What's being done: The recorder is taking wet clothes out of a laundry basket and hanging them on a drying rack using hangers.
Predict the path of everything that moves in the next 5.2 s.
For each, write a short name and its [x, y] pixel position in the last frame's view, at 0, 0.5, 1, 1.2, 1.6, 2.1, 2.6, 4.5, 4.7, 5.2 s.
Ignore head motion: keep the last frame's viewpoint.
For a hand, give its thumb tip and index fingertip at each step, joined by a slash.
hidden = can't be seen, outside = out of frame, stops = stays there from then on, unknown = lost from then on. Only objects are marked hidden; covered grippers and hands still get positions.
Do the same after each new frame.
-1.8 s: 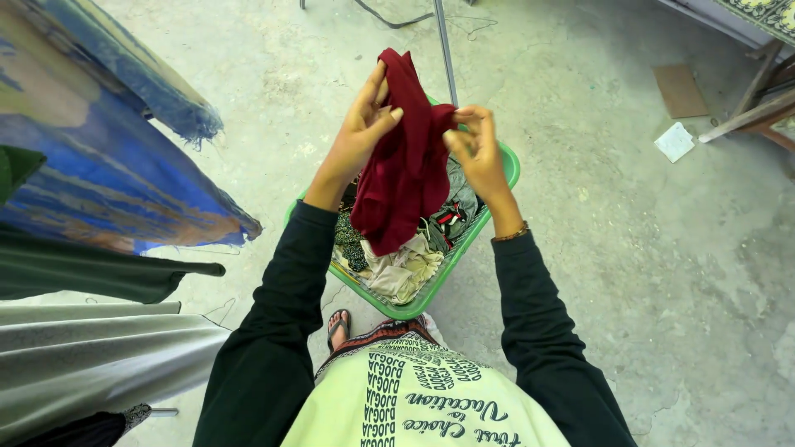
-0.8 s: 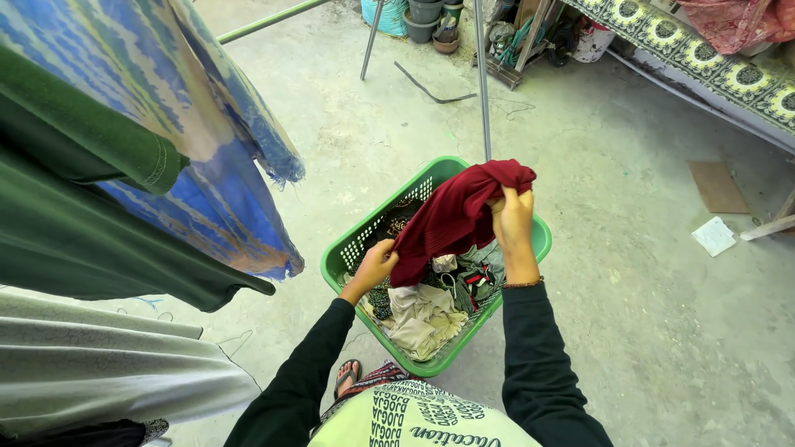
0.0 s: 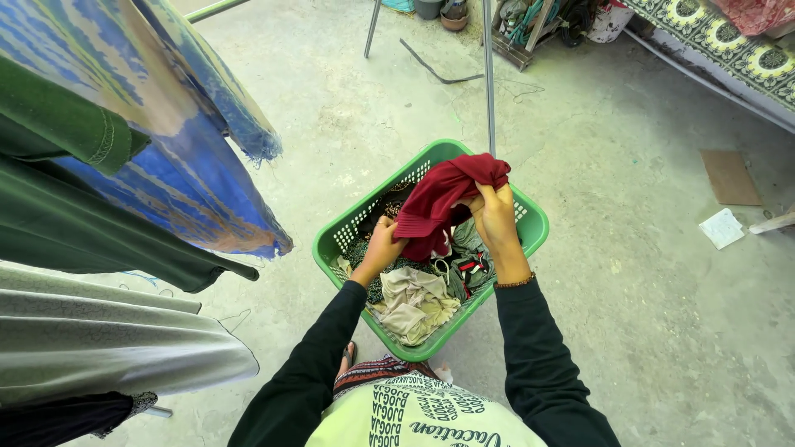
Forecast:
maroon top: [441, 201] [410, 240] [407, 265] [412, 263] [429, 258] [462, 252] [528, 219] hidden hidden [511, 194]
left hand: [409, 238]/[406, 220] [362, 235]/[353, 222] [397, 246]/[405, 229] [405, 247]/[414, 228] [403, 244]/[421, 226] [450, 229]/[459, 212] [520, 185]/[523, 174] unknown
right hand: [479, 174]/[470, 162] [460, 225]/[459, 224] [413, 253]/[416, 229] [407, 265]/[418, 235] [466, 274]/[465, 252] [504, 263]/[502, 244] [566, 208]/[559, 194] outside outside outside

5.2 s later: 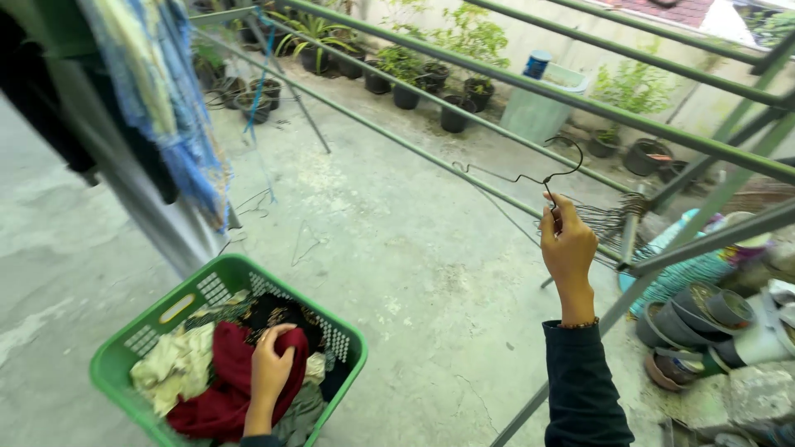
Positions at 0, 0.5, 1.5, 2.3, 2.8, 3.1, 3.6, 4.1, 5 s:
maroon top: [234, 379] [205, 370] [174, 326] [245, 370] [259, 331] [286, 334] [373, 299] [416, 260] [452, 217]
black wire hanger: [542, 199] [305, 276] [193, 295] [246, 312] [224, 295] [241, 261] [362, 191] [455, 157] [486, 124]
left hand: [291, 346]/[290, 328] [238, 323]/[232, 301] [170, 260]/[182, 249] [235, 316]/[214, 279] [263, 339]/[238, 313] [323, 356]/[286, 314] [376, 360]/[384, 345] [394, 308]/[398, 277] [383, 288]/[386, 277]
right hand: [545, 208]/[547, 193] [347, 258]/[330, 239] [257, 248]/[271, 267] [265, 296]/[275, 301] [266, 283]/[267, 266] [290, 273]/[284, 254] [414, 205]/[414, 190] [497, 170]/[502, 153] [520, 188]/[526, 168]

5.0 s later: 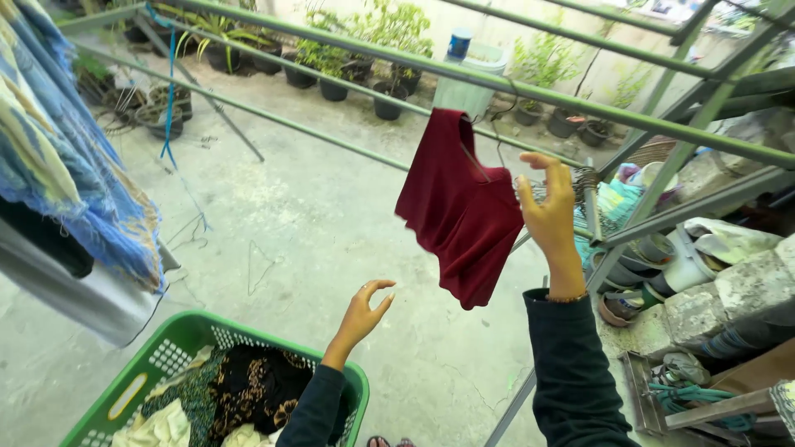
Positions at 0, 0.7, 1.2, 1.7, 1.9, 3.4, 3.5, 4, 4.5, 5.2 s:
black wire hanger: hidden outside outside outside outside outside outside [259, 424] [279, 367] [165, 372]
black and gold batik garment: [261, 387] [261, 387] [261, 387] [261, 387] [261, 387] [261, 387] [261, 387] [261, 387] [228, 402] [153, 416]
left hand: [392, 296]/[391, 284] [403, 141]/[405, 113] [384, 123]/[387, 96] [342, 123]/[343, 99] [321, 129]/[322, 103] outside outside [238, 420]/[229, 426] [251, 425]/[231, 419] [108, 414]/[91, 407]
right hand: [522, 179]/[526, 160] outside outside outside outside [267, 370]/[258, 376] [266, 386]/[258, 391] [247, 423]/[241, 423] [273, 364]/[271, 372] [180, 395]/[180, 377]

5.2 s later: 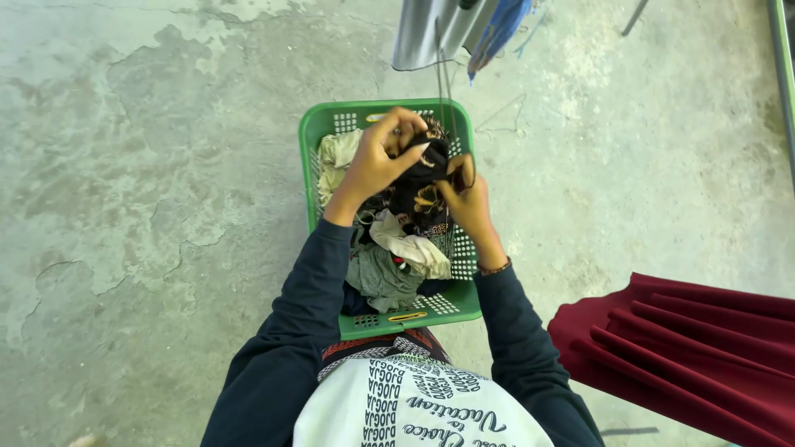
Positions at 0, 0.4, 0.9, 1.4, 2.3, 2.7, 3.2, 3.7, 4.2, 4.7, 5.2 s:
black wire hanger: [450, 155] [474, 137] [473, 135] [505, 138] [534, 153] [558, 176] [578, 185] [537, 242] [506, 274] [506, 222] [439, 230]
black and gold batik garment: [422, 180] [422, 187] [398, 205] [405, 188] [455, 212] [471, 206] [444, 189] [456, 197] [437, 245] [425, 234] [408, 243]
left hand: [420, 154]/[420, 138] [396, 191]/[391, 164] [383, 143]/[382, 148] [374, 131]/[394, 136] [420, 262]/[420, 212] [419, 241]/[419, 221] [348, 129]/[348, 111] [373, 219]/[380, 204] [431, 211]/[415, 187] [424, 263]/[424, 249] [418, 268]/[410, 267]
right hand: [438, 182]/[453, 173] [459, 168]/[467, 161] [440, 169]/[457, 168] [452, 170]/[459, 153] [548, 145]/[536, 143] [570, 163]/[560, 165] [592, 169]/[580, 173] [554, 183]/[539, 193] [495, 237]/[482, 240] [488, 233]/[485, 227] [433, 237]/[447, 215]

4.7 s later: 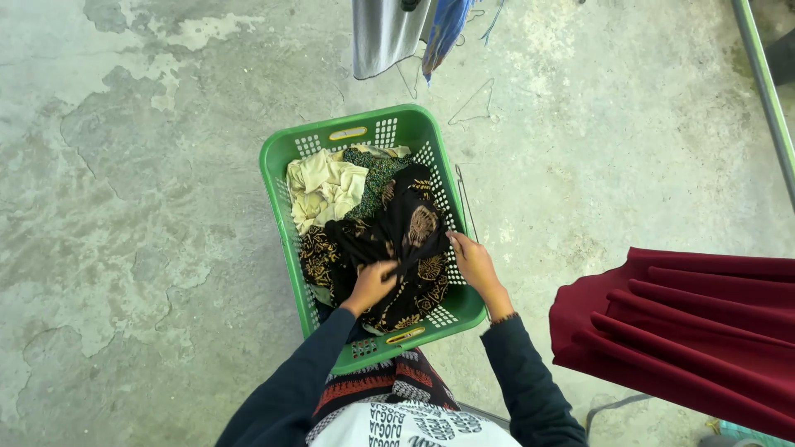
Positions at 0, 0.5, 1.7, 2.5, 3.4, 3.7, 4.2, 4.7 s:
black wire hanger: [468, 223] [409, 239] [474, 146] [379, 216] [383, 237] [398, 224] [367, 291] [294, 332]
black and gold batik garment: [391, 248] [376, 260] [353, 199] [341, 219] [345, 222] [352, 232] [323, 284] [312, 321]
left hand: [397, 276]/[396, 261] [388, 286]/[380, 286] [276, 120]/[253, 91] [367, 270]/[372, 257] [354, 281]/[344, 253] [322, 295]/[311, 282] [294, 325]/[297, 320] [293, 368]/[290, 367]
right hand: [452, 239]/[449, 232] [403, 247]/[413, 222] [425, 195]/[434, 178] [366, 245]/[372, 239] [381, 250]/[377, 244] [397, 195]/[391, 217] [321, 209]/[345, 242] [258, 288]/[282, 311]

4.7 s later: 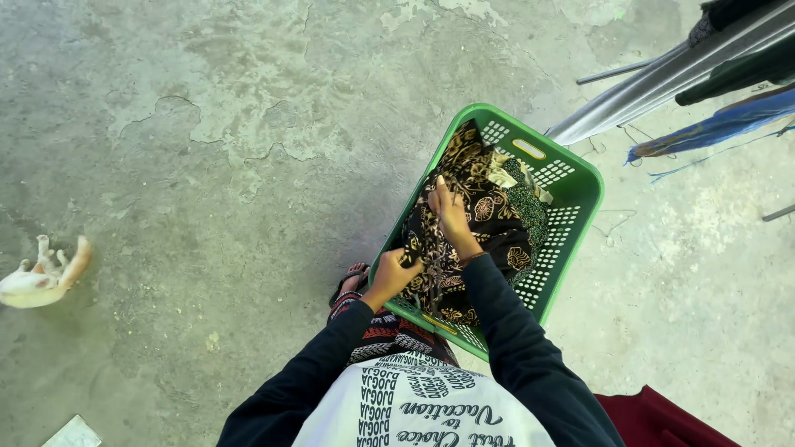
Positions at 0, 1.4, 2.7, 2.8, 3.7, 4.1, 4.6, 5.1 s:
black wire hanger: [441, 230] [631, 167] [554, 192] [553, 195] [564, 216] [572, 222] [589, 219] [587, 223]
black and gold batik garment: [460, 230] [505, 218] [528, 180] [518, 184] [513, 205] [518, 208] [533, 222] [541, 222]
left hand: [419, 259]/[413, 258] [525, 141]/[534, 135] [580, 60]/[578, 57] [562, 67]/[560, 61] [539, 110]/[542, 104] [554, 118]/[558, 110] [577, 159]/[582, 148] [565, 159]/[556, 136]
right hand: [439, 177]/[442, 207] [631, 198]/[628, 192] [560, 215]/[550, 209] [562, 219]/[551, 214] [589, 245]/[568, 246] [596, 251]/[574, 255] [627, 226]/[596, 237] [619, 224]/[594, 233]

